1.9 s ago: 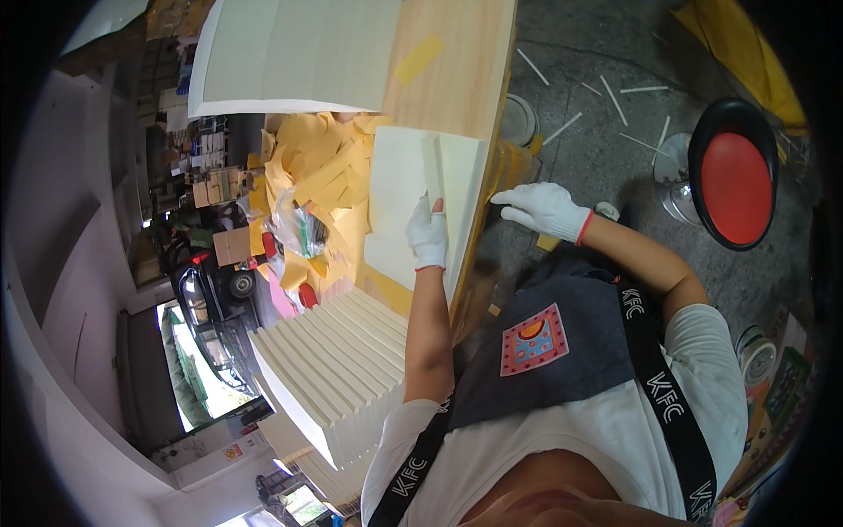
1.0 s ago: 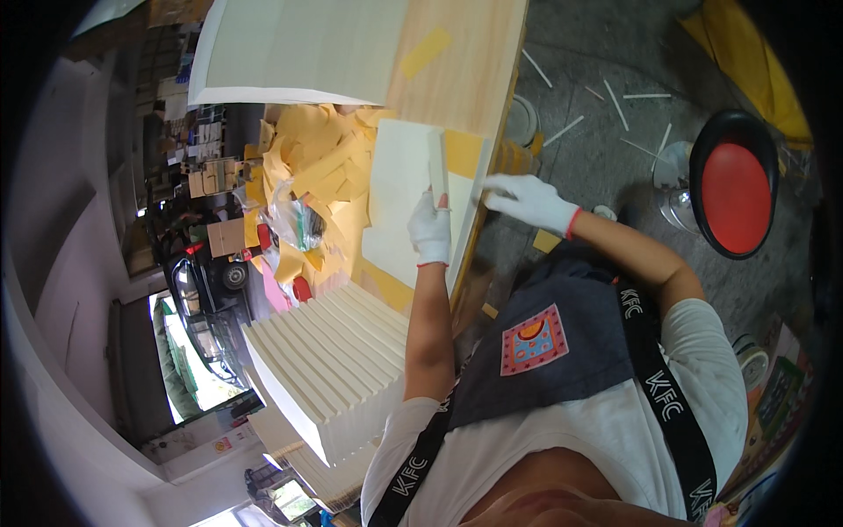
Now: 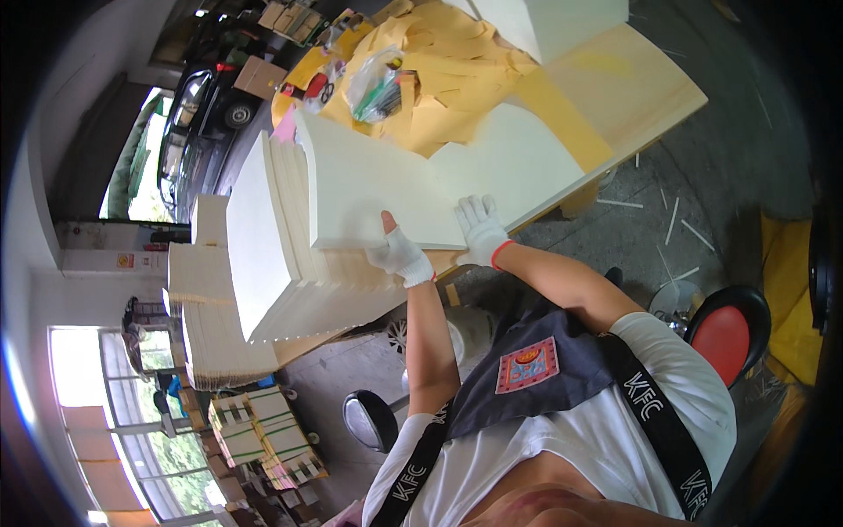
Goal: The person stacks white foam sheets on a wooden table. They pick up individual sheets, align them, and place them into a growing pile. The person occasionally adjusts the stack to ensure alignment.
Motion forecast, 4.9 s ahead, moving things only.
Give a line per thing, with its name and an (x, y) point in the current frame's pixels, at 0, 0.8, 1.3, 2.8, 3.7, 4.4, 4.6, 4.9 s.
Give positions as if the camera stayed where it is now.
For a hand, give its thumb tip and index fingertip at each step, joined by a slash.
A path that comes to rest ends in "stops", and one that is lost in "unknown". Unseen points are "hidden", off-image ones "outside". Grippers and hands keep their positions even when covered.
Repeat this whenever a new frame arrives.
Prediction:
bundle of white sheets: (373, 191) (313, 157) (365, 77) (249, 251) (247, 231) stops
bundle of white sheets: (516, 161) (516, 161) (516, 161) (516, 161) (516, 161) (508, 153) (533, 170) (533, 170)
yellow paper divider: (562, 119) (562, 119) (562, 119) (562, 119) (562, 119) (562, 119) (561, 114) (510, 80)
left hand: (385, 211)/(369, 206) (343, 185)/(332, 180) (325, 214)/(183, 214) (261, 325)/(251, 319) (252, 339)/(224, 330) (572, 167)/(580, 155) (566, 153)/(574, 150) (536, 111)/(523, 98)
right hand: (458, 261)/(460, 207) (443, 234)/(447, 175) (444, 75)/(443, 6) (292, 283)/(276, 272) (311, 297)/(286, 286) (580, 257)/(579, 245) (594, 259)/(593, 247) (597, 258)/(597, 248)

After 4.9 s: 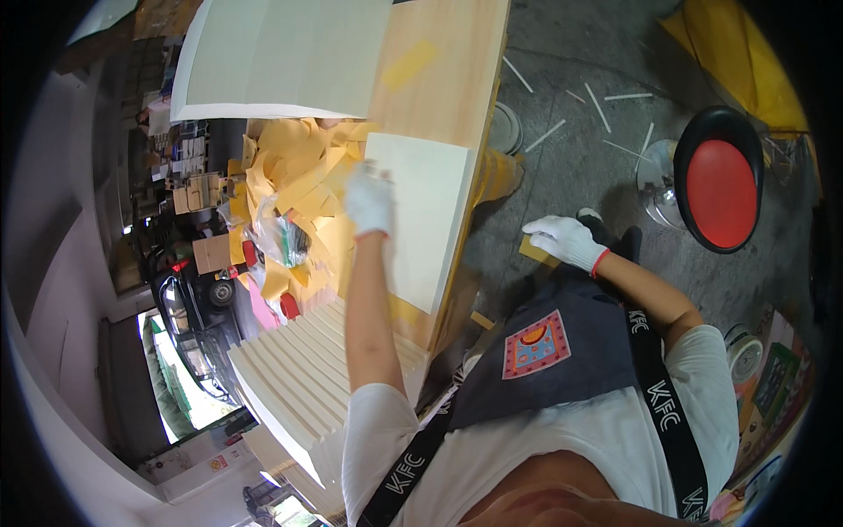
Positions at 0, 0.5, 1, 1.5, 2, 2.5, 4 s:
bundle of white sheets: (419, 217) (397, 216) (394, 214) (394, 216) (381, 231) (318, 331) (279, 401)
left hand: (385, 172)/(370, 169) (434, 203)/(424, 190) (431, 203)/(419, 191) (434, 206)/(422, 196) (424, 213)/(401, 207) (343, 340)/(332, 341) (300, 451)/(297, 454)
right hand: (533, 241)/(528, 231) (522, 251)/(516, 242) (523, 250)/(516, 240) (505, 233)/(494, 220) (402, 182)/(396, 182) (412, 286)/(396, 278) (270, 389)/(264, 354)

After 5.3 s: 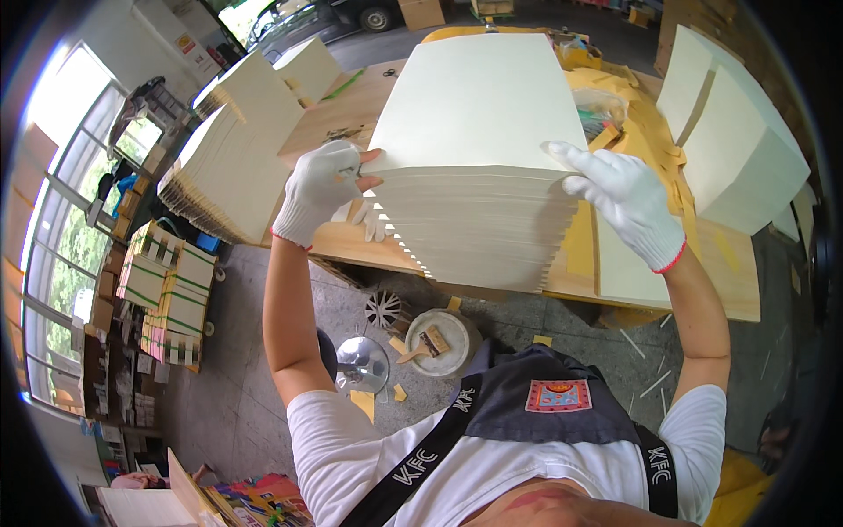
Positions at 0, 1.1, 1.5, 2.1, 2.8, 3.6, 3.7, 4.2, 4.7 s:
bundle of white sheets: (477, 105) (457, 97) (457, 97) (457, 97) (457, 97) hidden hidden hidden hidden
bundle of white sheets: (630, 270) (634, 256) (648, 254) (661, 248) (602, 21) (470, 91) (465, 91) (473, 93) (472, 93)
yellow paper divider: (686, 269) (686, 269) (697, 251) (699, 252) hidden hidden hidden hidden hidden
left hand: (373, 182)/(374, 151) (582, 275)/(585, 275) (612, 266)/(608, 263) (656, 196)/(646, 190) outside (370, 157)/(359, 143) (361, 161)/(351, 152) (356, 166)/(334, 170) (365, 175)/(352, 164)
right hand: (582, 181)/(552, 144) (631, 316)/(614, 327) (647, 288)/(619, 302) (664, 282)/(658, 285) (671, 73)/(657, 84) (555, 109)/(561, 96) (555, 166)/(558, 121) (583, 169)/(569, 133) (581, 173)/(567, 142)

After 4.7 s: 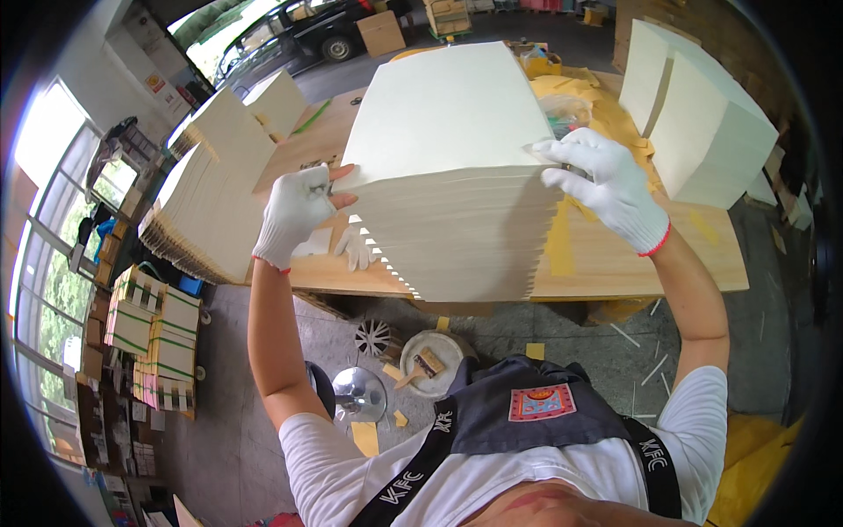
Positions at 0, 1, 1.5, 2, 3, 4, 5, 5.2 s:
bundle of white sheets: (445, 112) (423, 148) (423, 148) (407, 147) (377, 147) (410, 81) stops
staggered stack of white sheets: (454, 204) (454, 204) (454, 204) (493, 178) (407, 198) (429, 174) stops
small yellow paper strip: (703, 228) (703, 228) hidden hidden hidden (702, 230) (701, 254) (701, 254)
heap of yellow paper scraps: (593, 112) (593, 112) (593, 112) (593, 112) (593, 112) (630, 139) (595, 130) (536, 152)
left hand: (348, 201)/(335, 191) (404, 322)/(388, 312) (458, 309)/(463, 304) (539, 268)/(497, 285) (477, 285)/(425, 301) (634, 224)/(630, 204) (611, 141)/(595, 138) (635, 117)/(612, 106)
right hand: (557, 176)/(541, 149) (543, 278)/(535, 257) (529, 199)/(523, 177) (546, 195)/(540, 175) (484, 213)/(474, 198) (707, 247)/(714, 237) (702, 222)/(700, 218) (743, 219)/(740, 215)

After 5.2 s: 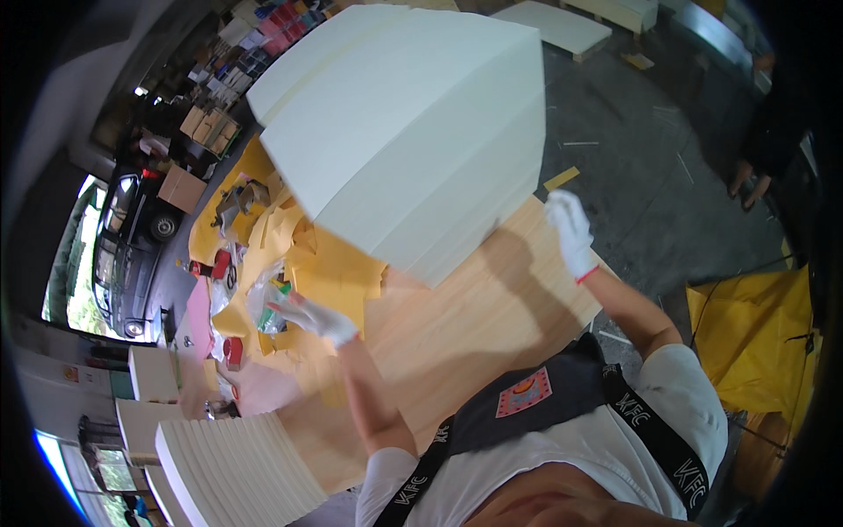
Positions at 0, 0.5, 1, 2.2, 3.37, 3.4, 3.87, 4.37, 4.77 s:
tall smooth stack of white sheets: (415, 152) (395, 174) (423, 140) (412, 187) (449, 234) (450, 231) (470, 254) (503, 275) (480, 321)
left hand: (294, 294)/(275, 293) (372, 300)/(354, 302) (353, 318)/(339, 313) (396, 315)/(394, 307) (520, 354)/(525, 339) (513, 357)/(516, 342) (383, 350)/(388, 318) (380, 305)/(392, 282) (351, 365)/(331, 389)
right hand: (554, 208)/(549, 199) (541, 178)/(530, 178) (495, 168)/(486, 162) (523, 176)/(515, 180) (504, 188)/(496, 191) (506, 187)/(499, 190) (564, 189)/(553, 193) (621, 235)/(600, 228) (624, 249)/(609, 245)

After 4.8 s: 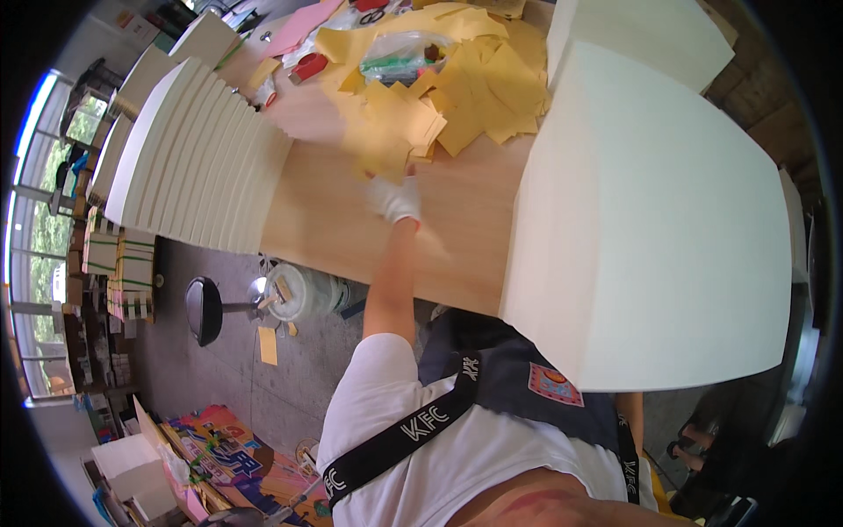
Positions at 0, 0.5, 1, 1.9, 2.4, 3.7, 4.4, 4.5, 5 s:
tall smooth stack of white sheets: (645, 231) (645, 231) (645, 231) (646, 220) (640, 226) (643, 276) stops
heap of yellow paper scraps: (441, 92) (438, 64) (445, 54) (479, 86) (479, 86) hidden hidden hidden hidden
left hand: (411, 168)/(370, 170) (470, 117)/(458, 90) (470, 90)/(457, 72) (437, 270)/(435, 193) (490, 285)/(450, 223) (742, 329)/(771, 263) (757, 280)/(759, 259) (762, 282)/(764, 262) (772, 269)/(785, 260)
right hand: (662, 329)/(653, 314) (692, 323)/(683, 313) (707, 310)/(696, 304) (667, 305)/(653, 291) (649, 309)/(635, 296) (645, 319)/(633, 299) (643, 317)/(631, 299) (641, 315)/(631, 299) (647, 328)/(635, 317)

